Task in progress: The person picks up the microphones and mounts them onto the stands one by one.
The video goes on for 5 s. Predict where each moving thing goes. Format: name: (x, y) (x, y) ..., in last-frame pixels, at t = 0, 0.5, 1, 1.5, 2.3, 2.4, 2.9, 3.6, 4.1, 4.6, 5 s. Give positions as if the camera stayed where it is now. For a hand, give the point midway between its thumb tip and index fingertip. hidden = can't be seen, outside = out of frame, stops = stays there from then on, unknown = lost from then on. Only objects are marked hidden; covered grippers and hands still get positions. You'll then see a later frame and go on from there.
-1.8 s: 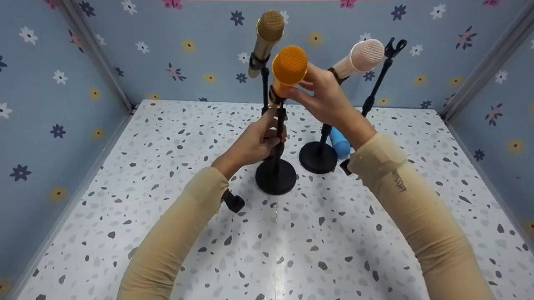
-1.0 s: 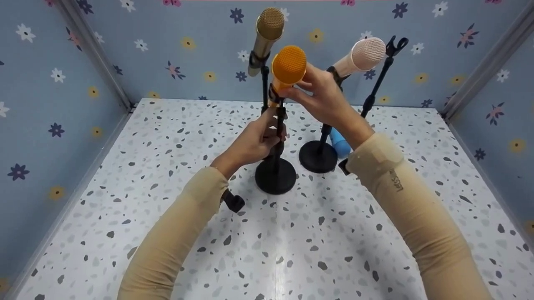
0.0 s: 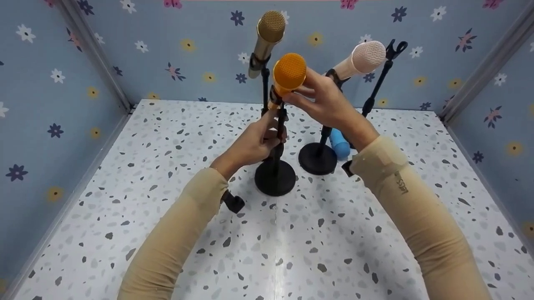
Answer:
left hand: (275, 118) (278, 122) (277, 122) (277, 121) (278, 124) stops
right hand: (277, 83) (304, 83) (294, 135) (284, 163) (276, 175) stops

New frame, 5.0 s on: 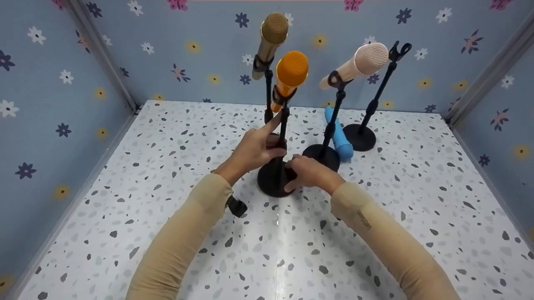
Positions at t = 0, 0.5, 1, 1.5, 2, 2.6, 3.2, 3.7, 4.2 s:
orange microphone: (288, 80) (288, 81) (288, 81) (287, 81) (286, 87) (286, 91) (285, 96) stops
left hand: (279, 128) (280, 130) (280, 130) (280, 129) (280, 132) (280, 136) (279, 139) (279, 141) (279, 144)

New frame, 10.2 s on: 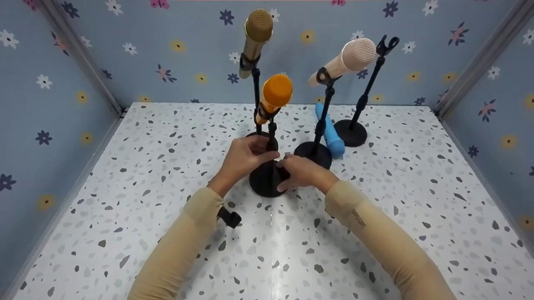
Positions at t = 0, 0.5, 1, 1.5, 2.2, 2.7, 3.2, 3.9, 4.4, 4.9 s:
orange microphone: (273, 97) (272, 97) (272, 97) (272, 97) (260, 98) (238, 97) (221, 93) (201, 84) (193, 80) (193, 79)
black microphone stand with round base: (271, 158) (270, 158) (270, 158) (271, 158) (262, 159) (246, 157) (233, 154) (217, 146) (212, 141) (211, 141)
left hand: (271, 147) (265, 170) (265, 179) (265, 179) (257, 181) (242, 180) (230, 176) (216, 167) (211, 158) (212, 157)
right hand: (272, 175) (272, 176) (272, 175) (272, 176) (264, 179) (250, 174) (239, 170) (225, 161) (222, 156) (221, 157)

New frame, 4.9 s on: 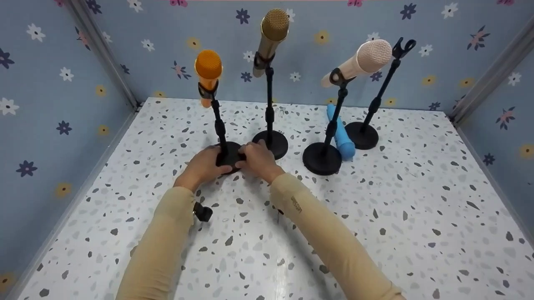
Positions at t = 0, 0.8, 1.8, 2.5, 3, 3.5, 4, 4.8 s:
left hand: (222, 153) (235, 157) (237, 157) (237, 157) (237, 156) (236, 158) stops
right hand: (232, 154) (255, 156) (351, 128) (340, 132) stops

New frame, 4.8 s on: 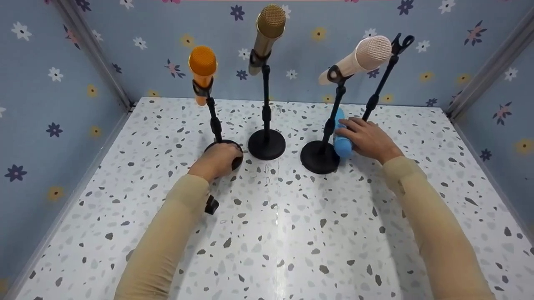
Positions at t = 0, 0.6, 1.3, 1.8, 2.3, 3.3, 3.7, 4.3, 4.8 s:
blue microphone: (341, 135) (350, 121) (353, 122) (360, 113) (368, 116) (399, 152) (411, 159) (423, 166) (425, 171)
left hand: (230, 159) (229, 160) (229, 160) (229, 160) (229, 160) (248, 162) (323, 163) (354, 133) (362, 116)
right hand: (336, 134) (337, 117) (338, 118) (346, 108) (354, 111) (379, 139) (390, 145) (403, 151) (404, 157)

